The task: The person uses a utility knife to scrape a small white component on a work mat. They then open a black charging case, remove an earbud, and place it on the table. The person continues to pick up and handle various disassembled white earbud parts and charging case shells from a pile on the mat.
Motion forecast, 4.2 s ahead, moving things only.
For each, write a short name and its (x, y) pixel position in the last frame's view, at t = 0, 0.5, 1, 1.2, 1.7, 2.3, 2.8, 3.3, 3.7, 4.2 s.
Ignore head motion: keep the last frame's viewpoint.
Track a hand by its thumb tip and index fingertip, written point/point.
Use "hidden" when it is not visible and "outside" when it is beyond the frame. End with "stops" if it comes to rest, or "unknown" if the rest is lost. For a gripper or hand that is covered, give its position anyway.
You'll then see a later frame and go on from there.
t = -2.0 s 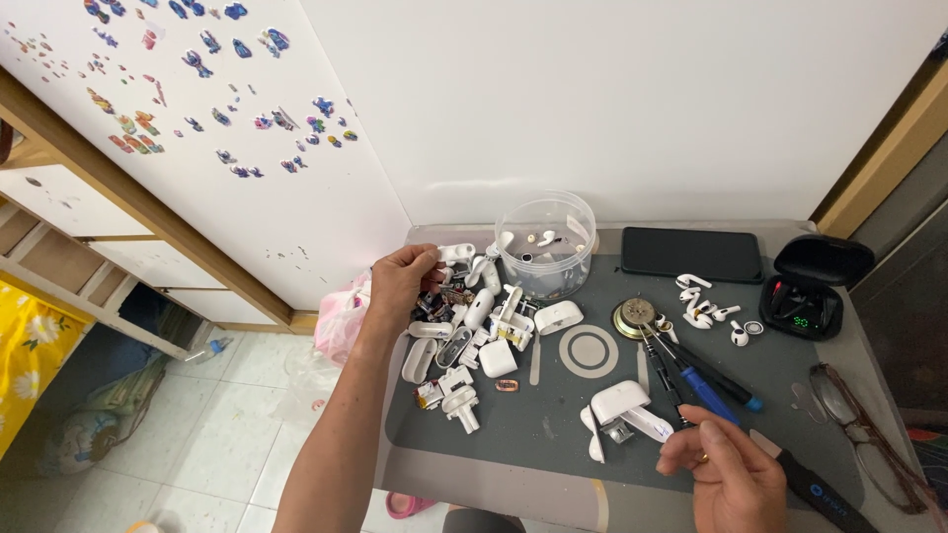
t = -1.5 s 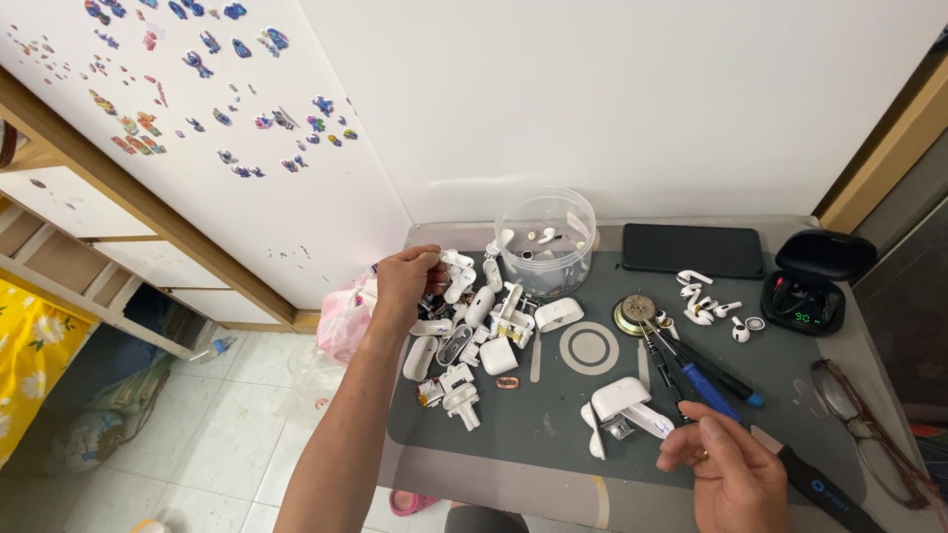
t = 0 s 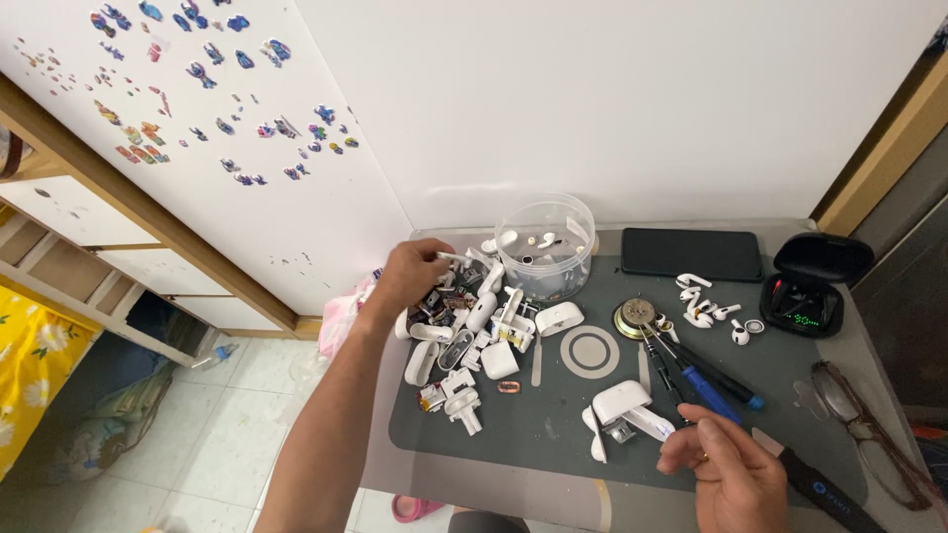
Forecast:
white earbud case inner tray: hidden hidden hidden (442, 281) (444, 271) (420, 260) (425, 260) (428, 261) (482, 355) (612, 433)
left hand: (448, 262)/(457, 259) (442, 267)/(452, 255) (436, 246)/(445, 232) (421, 258)/(432, 260) (426, 281)/(432, 265) (406, 255)/(411, 268) (409, 256)/(418, 253) (411, 253)/(422, 247) (471, 334)/(492, 333) (590, 410)/(602, 402)
right hand: (708, 422)/(684, 408) (707, 424)/(682, 410) (707, 424)/(683, 411) (707, 424)/(683, 410) (708, 422)/(686, 409) (706, 421)/(684, 408) (704, 422)/(681, 408) (705, 422)/(682, 408) (711, 424)/(686, 409) (658, 459)/(642, 420)

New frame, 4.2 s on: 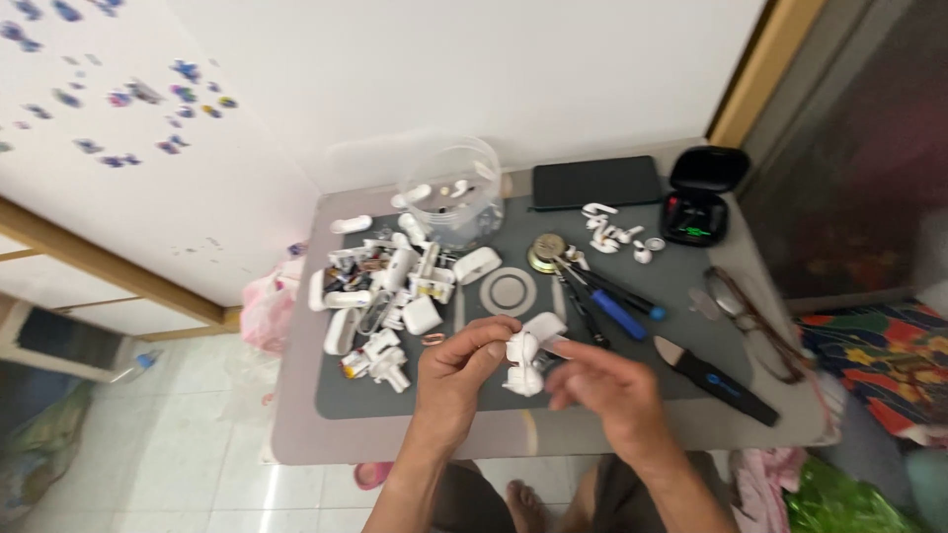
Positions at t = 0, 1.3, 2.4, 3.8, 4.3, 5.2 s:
white earbud case inner tray: (521, 363) (506, 376) (453, 287) (445, 364) (471, 370) (514, 362)
left hand: (501, 345)/(511, 336) (504, 338)/(517, 348) (435, 271)/(445, 286) (468, 354)/(465, 343) (483, 372)/(479, 355) (485, 382)/(462, 336)
right hand: (571, 380)/(555, 347) (584, 352)/(571, 341) (603, 344)/(575, 345) (626, 338)/(593, 335) (648, 354)/(611, 353) (663, 342)/(612, 336)

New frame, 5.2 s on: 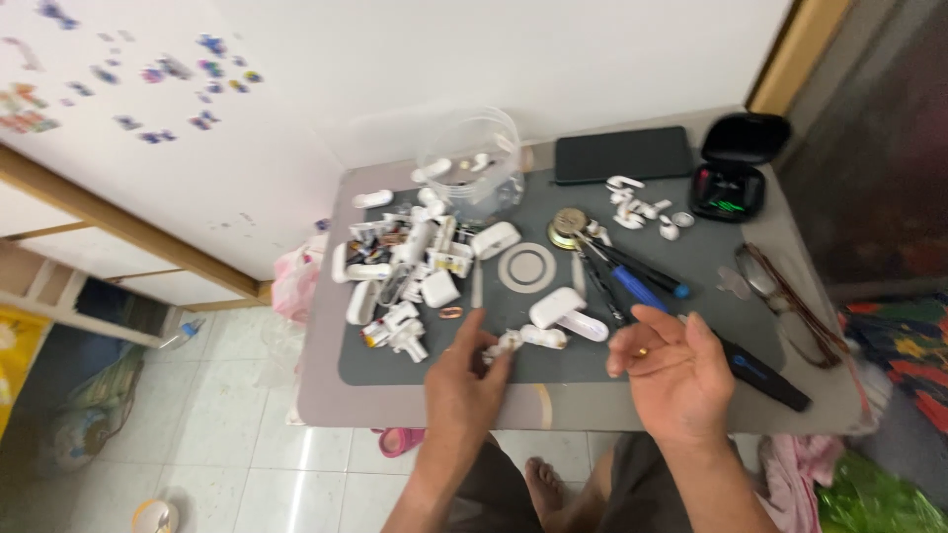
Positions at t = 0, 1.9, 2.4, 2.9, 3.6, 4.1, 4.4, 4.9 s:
white earbud case inner tray: (536, 338) (618, 334) stops
left hand: (506, 356)/(485, 310) (528, 354)/(529, 384) (543, 363)/(528, 394) (514, 359)/(529, 338) (387, 215)/(393, 188) (390, 221)/(398, 212) (385, 235)/(384, 220) (357, 215)/(362, 209)

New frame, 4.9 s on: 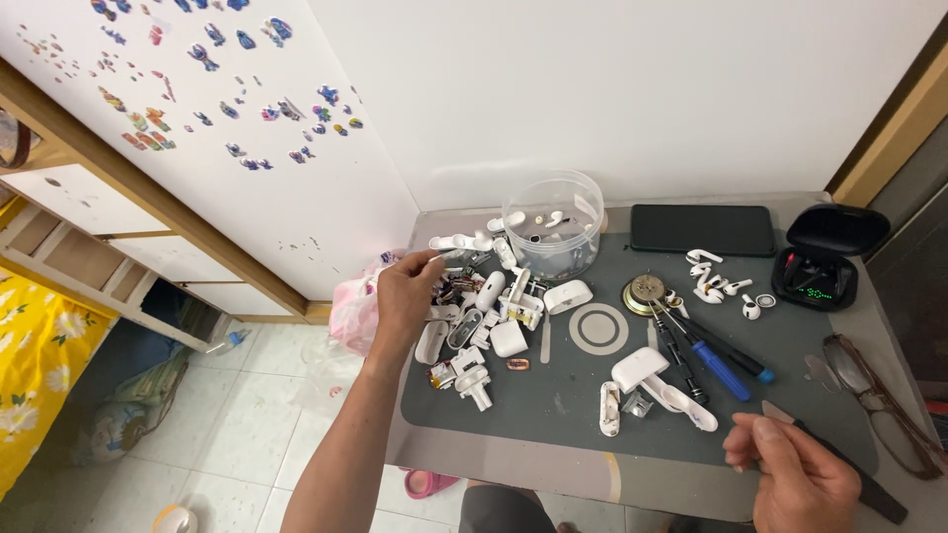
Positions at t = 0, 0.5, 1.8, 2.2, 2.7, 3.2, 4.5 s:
white charging case shell: (489, 290) (489, 290) (489, 290) (489, 290) (471, 259) (467, 313) (464, 314)
left hand: (440, 262)/(444, 256) (443, 261)/(445, 265) (449, 239)/(452, 237) (451, 248)/(445, 242) (471, 268)/(464, 260) (461, 297)/(466, 302) (484, 247)/(489, 242)

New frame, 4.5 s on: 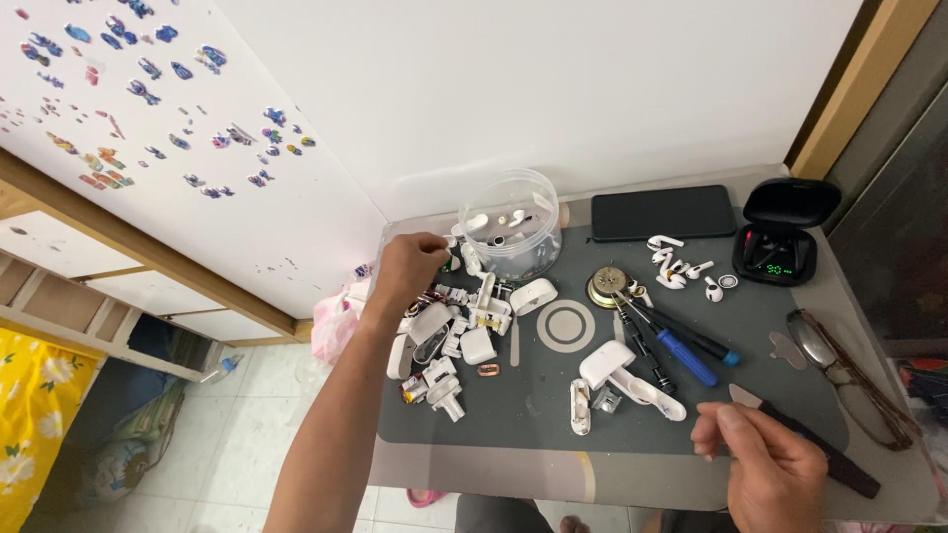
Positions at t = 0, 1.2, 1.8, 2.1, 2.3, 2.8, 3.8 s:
small green circuit board: (447, 262) (459, 314) (470, 329) (474, 337) (473, 340) (501, 399) (487, 424)
left hand: (445, 254)/(450, 248) (457, 315)/(459, 287) (465, 345)/(460, 316) (472, 352)/(464, 321) (469, 353)/(460, 322) (488, 402)/(482, 357) (477, 434)/(463, 405)
right hand: (728, 411)/(703, 408) (729, 408)/(707, 403) (735, 408)/(714, 406) (735, 406)/(716, 403) (736, 404)/(718, 402) (743, 406)/(723, 405) (504, 432)/(494, 431)

